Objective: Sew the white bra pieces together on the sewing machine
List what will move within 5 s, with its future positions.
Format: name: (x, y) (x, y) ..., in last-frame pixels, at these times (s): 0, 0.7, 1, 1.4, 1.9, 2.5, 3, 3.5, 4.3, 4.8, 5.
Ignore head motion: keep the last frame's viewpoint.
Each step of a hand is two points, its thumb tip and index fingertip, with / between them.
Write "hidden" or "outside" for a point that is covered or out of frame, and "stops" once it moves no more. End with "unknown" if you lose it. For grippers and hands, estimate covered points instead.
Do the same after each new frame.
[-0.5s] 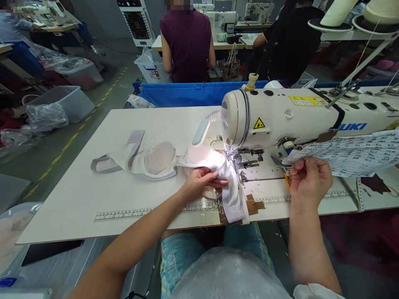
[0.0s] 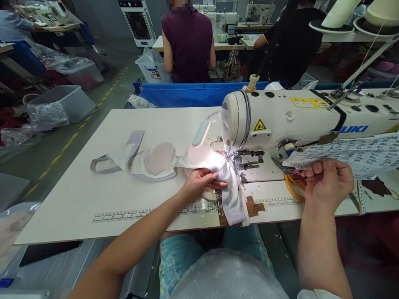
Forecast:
white bra: (180, 161) (179, 161) (179, 161) (177, 158) (176, 157) stops
left hand: (220, 173)/(216, 176) (218, 172)/(212, 175) (219, 171)/(215, 175) (216, 167)/(211, 172) (215, 166)/(211, 171) (214, 168)/(214, 172) (214, 168)/(212, 173) (215, 171)/(211, 173) (214, 168)/(210, 172) (214, 169)/(210, 174) (217, 173)/(210, 173)
right hand: (323, 159)/(328, 166) (330, 163)/(333, 168) (238, 177)/(237, 174) (217, 171)/(221, 176) (213, 169)/(217, 175) (213, 170)/(220, 177) (212, 172)/(217, 176) (213, 172)/(217, 176) (213, 171)/(217, 175) (210, 167)/(214, 171) (211, 165)/(216, 168)

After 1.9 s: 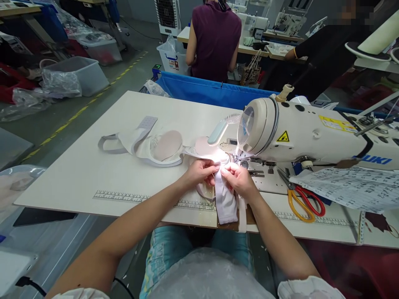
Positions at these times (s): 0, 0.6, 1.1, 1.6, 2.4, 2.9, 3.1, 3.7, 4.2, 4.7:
right hand: (221, 170)/(223, 176) (221, 171)/(226, 179) (220, 173)/(223, 177) (220, 173)/(223, 177) (221, 172)/(224, 177) (219, 168)/(221, 172) (220, 166)/(223, 170) (222, 165)/(226, 168) (223, 165)/(222, 170) (221, 171)/(221, 174)

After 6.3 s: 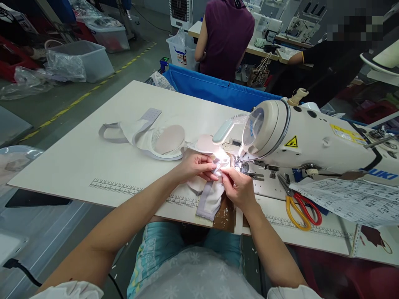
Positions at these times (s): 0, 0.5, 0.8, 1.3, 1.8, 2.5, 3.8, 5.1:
right hand: (224, 174)/(219, 172) (224, 175)/(219, 173) (224, 175)/(219, 174) (225, 175)/(218, 173) (225, 175)/(218, 173) (224, 176)/(218, 173) (223, 172)/(221, 164) (226, 172)/(222, 169)

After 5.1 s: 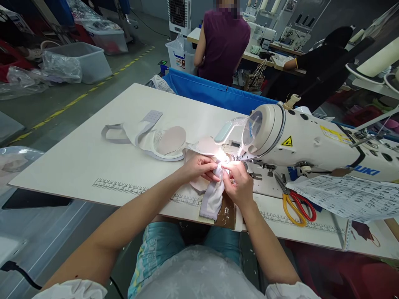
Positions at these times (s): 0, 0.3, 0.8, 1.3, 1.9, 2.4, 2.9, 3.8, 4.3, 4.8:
long white thread: hidden hidden hidden hidden hidden (221, 172) (225, 182) (210, 183) (201, 187) (142, 242)
left hand: (222, 166)/(219, 173) (222, 166)/(216, 173) (222, 166)/(218, 173) (223, 166)/(218, 173) (222, 168)/(220, 174) (223, 167)/(217, 174) (225, 166)/(217, 173) (227, 169)/(220, 173) stops
right hand: (226, 171)/(223, 168) (225, 171)/(221, 170) (225, 171)/(221, 170) (225, 171)/(221, 170) (221, 171)/(218, 170) (240, 176)/(239, 175) (232, 202)/(228, 203) (193, 198)/(187, 201) (169, 210)/(163, 208) outside/(134, 288)

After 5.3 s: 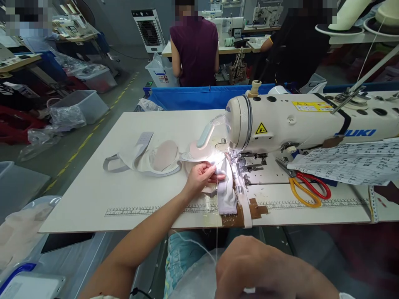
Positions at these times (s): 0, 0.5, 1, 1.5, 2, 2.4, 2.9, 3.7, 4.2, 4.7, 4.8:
long white thread: (217, 230) (219, 177) hidden hidden hidden hidden hidden hidden hidden hidden hidden
right hand: outside (223, 184)/(219, 181) (221, 174)/(220, 178) (222, 176)/(221, 179) (223, 175)/(221, 177) (222, 173)/(222, 174) (224, 173)/(224, 176) (225, 171)/(225, 173) (223, 172)/(222, 173) (225, 168)/(223, 170) (225, 167)/(223, 169)

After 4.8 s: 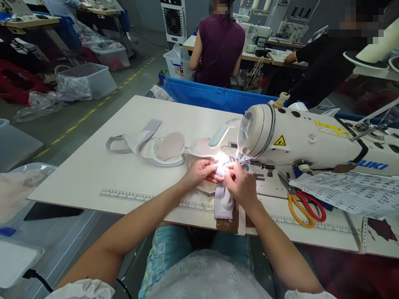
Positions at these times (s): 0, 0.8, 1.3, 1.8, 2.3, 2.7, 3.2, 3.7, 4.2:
long white thread: hidden hidden hidden hidden hidden hidden hidden (233, 174) (205, 231)
right hand: (230, 171)/(227, 172) (223, 174)/(223, 176) (224, 173)/(224, 174) (228, 172)/(227, 172) (224, 174)/(224, 177) (222, 174)/(222, 178) (223, 175)/(224, 179) (246, 185)/(243, 186) (203, 268)/(194, 269)

